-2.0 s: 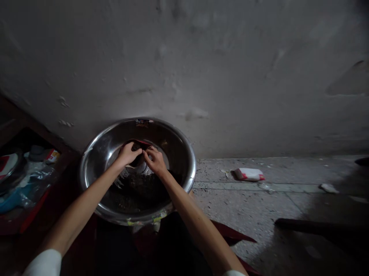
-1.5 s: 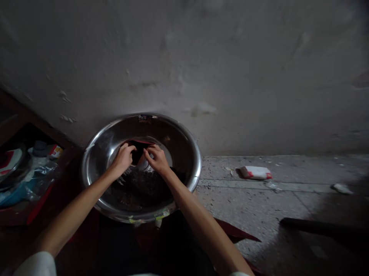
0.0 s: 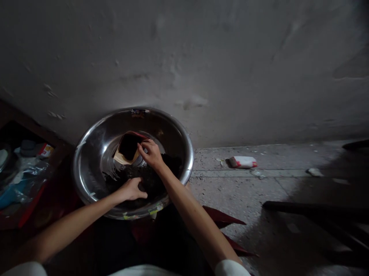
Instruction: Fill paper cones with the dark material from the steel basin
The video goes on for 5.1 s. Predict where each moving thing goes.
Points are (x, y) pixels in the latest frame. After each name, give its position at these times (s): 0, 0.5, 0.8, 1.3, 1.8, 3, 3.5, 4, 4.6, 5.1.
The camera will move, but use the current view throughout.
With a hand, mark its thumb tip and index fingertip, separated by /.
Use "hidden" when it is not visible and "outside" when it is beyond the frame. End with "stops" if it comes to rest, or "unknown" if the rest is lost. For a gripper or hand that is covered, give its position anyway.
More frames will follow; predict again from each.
left hand: (146, 195)/(146, 185) (136, 143)/(135, 142) (135, 139)/(131, 146) (153, 186)/(157, 180) (164, 185)/(164, 180) (135, 139)/(137, 140) (147, 193)/(142, 186) (148, 197)/(150, 189) (127, 137)/(128, 137) (115, 115)/(122, 125)
right hand: (138, 145)/(141, 154) (138, 143)/(140, 153) (138, 144)/(139, 153) (139, 140)/(141, 151) (141, 139)/(142, 148) (138, 143)/(139, 151) (138, 143)/(138, 152) (138, 143)/(139, 152) (135, 142)/(138, 150) (134, 128)/(137, 136)

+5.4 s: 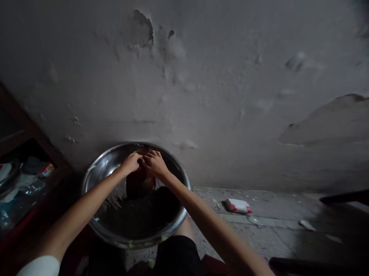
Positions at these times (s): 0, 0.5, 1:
red and brown paper bag: (141, 177) (137, 184) hidden
left hand: (140, 159)/(145, 158) (126, 144)/(137, 137) (122, 140)/(141, 137)
right hand: (143, 158)/(143, 161) (135, 158)/(132, 145) (128, 149)/(123, 136)

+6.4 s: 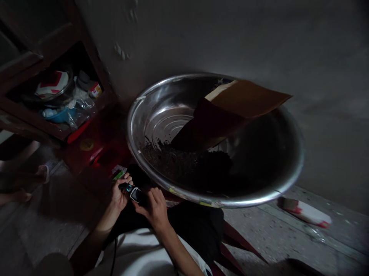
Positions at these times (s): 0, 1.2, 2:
smartwatch with teal strap: (136, 195) (132, 200) (90, 234)
left hand: (127, 181)/(123, 179) (118, 178)/(119, 175) (89, 238)/(81, 244)
right hand: (135, 199)/(141, 192) (131, 205)/(136, 194) (120, 215)/(123, 209)

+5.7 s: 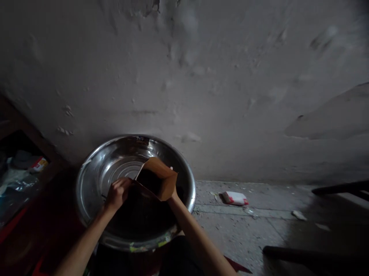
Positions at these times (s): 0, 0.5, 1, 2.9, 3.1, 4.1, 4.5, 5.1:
red and brown paper bag: (153, 184) (131, 162) (120, 164) (137, 162) (137, 162) (136, 167) (135, 167) (140, 167)
left hand: (128, 186)/(134, 189) (118, 163)/(120, 164) (109, 170)/(108, 171) (152, 190)/(148, 182) (160, 193)/(161, 187) (161, 214)/(160, 212) (148, 195)/(146, 196) (140, 164)/(139, 164)

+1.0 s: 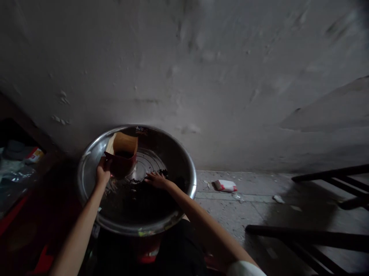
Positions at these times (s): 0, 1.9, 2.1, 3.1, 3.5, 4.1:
red and brown paper bag: (122, 155) (140, 152) (140, 152) (139, 157) (139, 157) (144, 158)
left hand: (110, 160)/(109, 162) (152, 179)/(147, 172) (159, 182)/(160, 176) (161, 202)/(161, 200) (152, 185)/(149, 186) (143, 154)/(141, 154)
right hand: (145, 178)/(147, 173) (151, 150)/(146, 148) (152, 149)/(147, 147) (151, 154)/(146, 153) (150, 154)/(146, 153) (154, 152)/(149, 151)

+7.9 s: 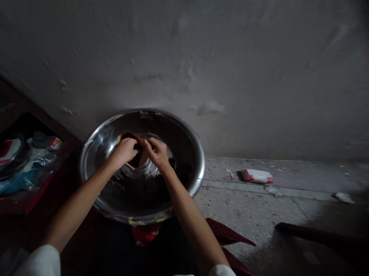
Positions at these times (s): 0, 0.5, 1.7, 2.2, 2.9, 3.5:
left hand: (136, 148)/(139, 145) (134, 151)/(134, 154) unknown

